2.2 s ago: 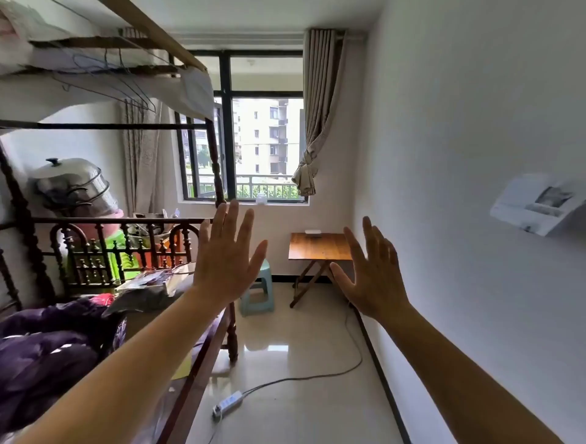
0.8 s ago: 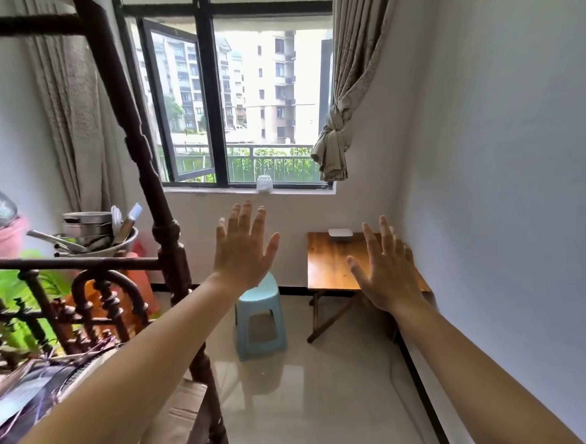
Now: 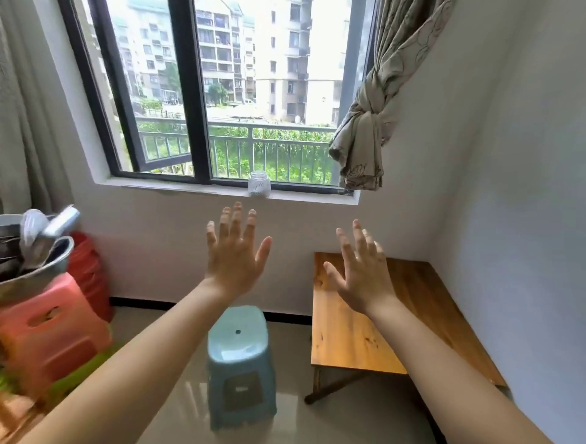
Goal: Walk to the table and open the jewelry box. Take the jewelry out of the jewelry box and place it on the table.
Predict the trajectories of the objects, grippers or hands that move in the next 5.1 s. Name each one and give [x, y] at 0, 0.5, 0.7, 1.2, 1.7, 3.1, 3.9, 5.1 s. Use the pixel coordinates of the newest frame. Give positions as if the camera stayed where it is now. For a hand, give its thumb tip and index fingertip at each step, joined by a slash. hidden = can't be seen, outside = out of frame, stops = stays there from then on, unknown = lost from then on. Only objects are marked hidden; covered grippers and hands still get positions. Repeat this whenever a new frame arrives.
clear jewelry box with white lid: [361, 261] [361, 261] [361, 261] [361, 261] [361, 261] [351, 283] [343, 292] [346, 287]
left hand: [268, 239]/[251, 214] [317, 192]/[313, 177] [333, 200]/[329, 186] [348, 197]/[347, 187] [371, 231]/[370, 231] [348, 274]/[354, 272] [328, 292]/[347, 286] [349, 267]/[352, 269]
right hand: [327, 264]/[340, 232] [358, 220]/[373, 204] [371, 221]/[387, 207] [381, 217]/[394, 209] [401, 249]/[414, 247] [356, 293]/[371, 291] [339, 307]/[356, 301] [334, 298]/[346, 304]

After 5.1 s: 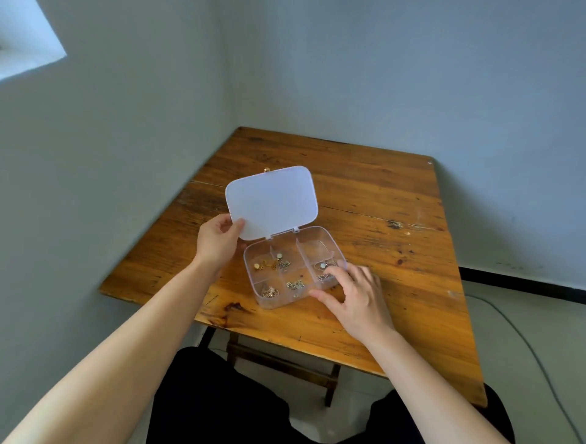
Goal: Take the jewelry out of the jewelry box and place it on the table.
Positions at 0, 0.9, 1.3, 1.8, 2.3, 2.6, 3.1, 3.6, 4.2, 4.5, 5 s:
gold necklace with red pendant: [265, 265] hidden hidden hidden [295, 225] [363, 221] [388, 269] [386, 271] stops
silver necklace with pale round pendant: [282, 262] [282, 262] [281, 255] [284, 259] [361, 181] [419, 185] [408, 278] stops
small bluish silver chain: [296, 286] [296, 286] [296, 286] [296, 286] [296, 286] [296, 286] [296, 286] [290, 284] [284, 281] [285, 282] hidden
left hand: [240, 219]/[243, 217] [263, 250]/[265, 248] [252, 251]/[258, 252] [262, 252]/[265, 256] [297, 182]/[297, 181] [354, 168]/[357, 165] [385, 264]/[384, 259] [298, 282]/[286, 279] [262, 298]/[270, 285] [261, 297]/[265, 291] [261, 299]/[267, 295]
right hand: [314, 289]/[325, 271] [294, 250]/[287, 239] [288, 253]/[276, 248] [291, 251]/[289, 257] [368, 172]/[364, 171] [423, 174]/[419, 174] [414, 265]/[407, 263] [333, 265]/[319, 251] [304, 289]/[285, 279] [304, 287]/[288, 286] [286, 291]/[290, 283]

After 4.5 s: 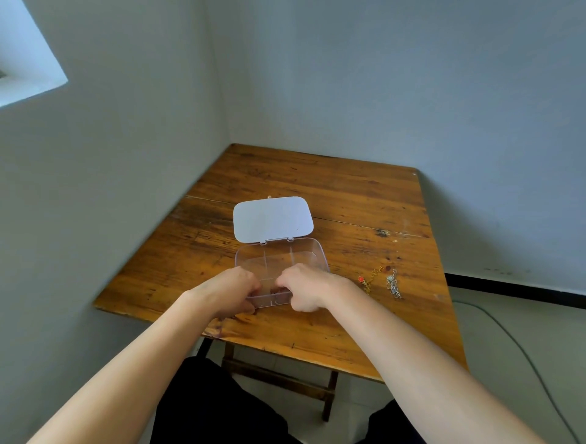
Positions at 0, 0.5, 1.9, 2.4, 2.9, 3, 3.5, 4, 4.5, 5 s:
clear jewelry box with white lid: [278, 255] [278, 255] [278, 255] [278, 255] [274, 257] [268, 253] [252, 244] stops
thin rose-gold necklace: hidden hidden [371, 305] [361, 326] stops
small bluish silver chain: [277, 291] hidden [421, 271] [398, 325] hidden hidden hidden hidden [397, 326] [397, 326]
silver necklace with white charm: [314, 280] [314, 280] [314, 280] [314, 280] [314, 280] [299, 284] [284, 276] [289, 271] [327, 244] [321, 274]
left hand: [254, 306]/[258, 300] [255, 308]/[260, 304] [369, 282]/[364, 277] [328, 275]/[330, 274] [272, 274]/[269, 271] [263, 272]/[262, 270] [248, 266]/[245, 272] [248, 267]/[243, 272] [249, 267]/[245, 272] [252, 265]/[249, 266]
right hand: [296, 295]/[281, 295] [279, 299]/[282, 292] [413, 267]/[410, 267] [392, 293]/[388, 292] [316, 284]/[299, 272] [308, 287]/[292, 277] [291, 280]/[280, 274] [278, 286]/[280, 277] [320, 240]/[325, 238] [353, 258]/[348, 257]

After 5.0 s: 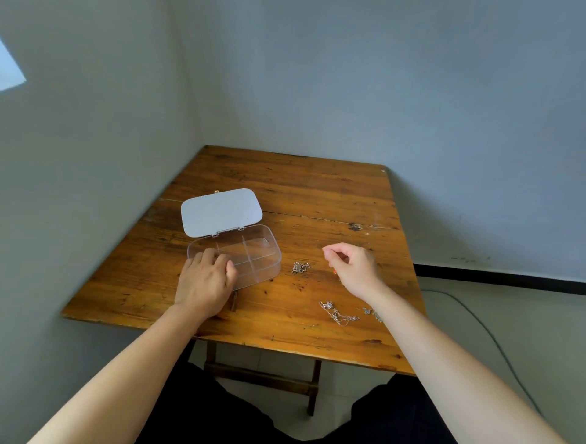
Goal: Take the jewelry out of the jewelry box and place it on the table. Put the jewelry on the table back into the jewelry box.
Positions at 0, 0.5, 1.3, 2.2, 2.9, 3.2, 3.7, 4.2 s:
gold necklace with red pendant: [345, 270] [345, 270] [344, 270] [277, 249] [226, 242] [223, 248] [237, 252] [235, 251]
silver necklace with pale round pendant: [366, 274] [366, 274] [363, 276] [337, 233] [255, 230] [256, 246] stops
left hand: [228, 263]/[226, 264] [295, 285]/[296, 271] [343, 278]/[338, 270] [272, 196]/[276, 201] [219, 206]/[221, 209] [220, 219]/[221, 220] [225, 233]/[233, 230] [287, 310]/[271, 289]
right hand: [327, 251]/[322, 250] [392, 286]/[386, 285] [365, 277]/[365, 272] [345, 225]/[340, 226] [258, 216]/[256, 217] [263, 225]/[259, 223] [292, 234]/[285, 228] [370, 290]/[366, 283]

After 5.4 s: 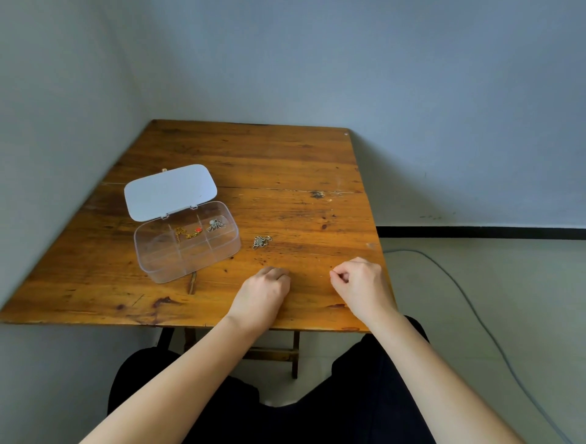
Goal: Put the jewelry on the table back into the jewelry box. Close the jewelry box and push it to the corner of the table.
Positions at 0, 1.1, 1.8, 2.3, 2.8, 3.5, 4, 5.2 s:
clear jewelry box with white lid: [182, 227] [182, 227] [182, 227] [182, 227] [182, 227] [182, 227] [182, 227] [191, 236]
small bluish silver chain: hidden [218, 232] [228, 243] [228, 243] [228, 243] [228, 243] [228, 243] hidden
silver necklace with white charm: [262, 242] hidden [261, 241] [301, 223] [311, 168] [306, 178] stops
left hand: [275, 287]/[285, 276] [191, 245]/[194, 236] [191, 251]/[200, 247] [235, 226]/[237, 220] [291, 225]/[283, 212] [290, 223]/[284, 211] [202, 198]/[202, 188] [131, 259]/[136, 240]
right hand: [334, 274]/[334, 276] [219, 223]/[214, 220] [254, 243]/[260, 230] [304, 215]/[304, 217] [316, 157]/[313, 159] [322, 187]/[319, 176] [272, 205]/[271, 201] [244, 220]/[230, 226]

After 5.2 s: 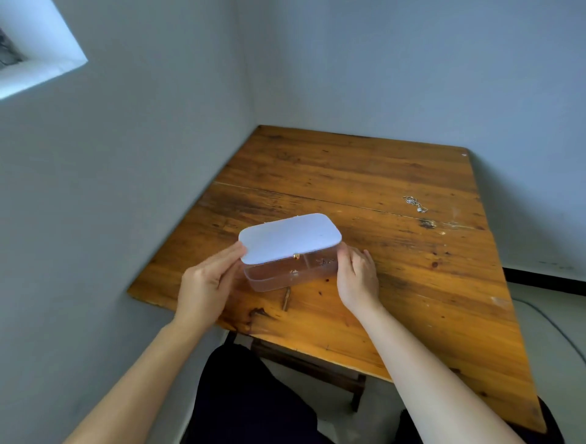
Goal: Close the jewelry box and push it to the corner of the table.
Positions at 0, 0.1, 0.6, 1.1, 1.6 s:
clear jewelry box with white lid: [291, 251] [291, 252] [295, 247] [235, 219] [209, 210]
left hand: [238, 265]/[244, 247] [237, 277]/[246, 258] [281, 284]/[275, 223] [250, 240]/[217, 214] [228, 225]/[191, 209]
right hand: [347, 244]/[327, 246] [349, 248]/[328, 243] [341, 251]/[333, 237] [310, 265]/[320, 239] [308, 265]/[319, 239]

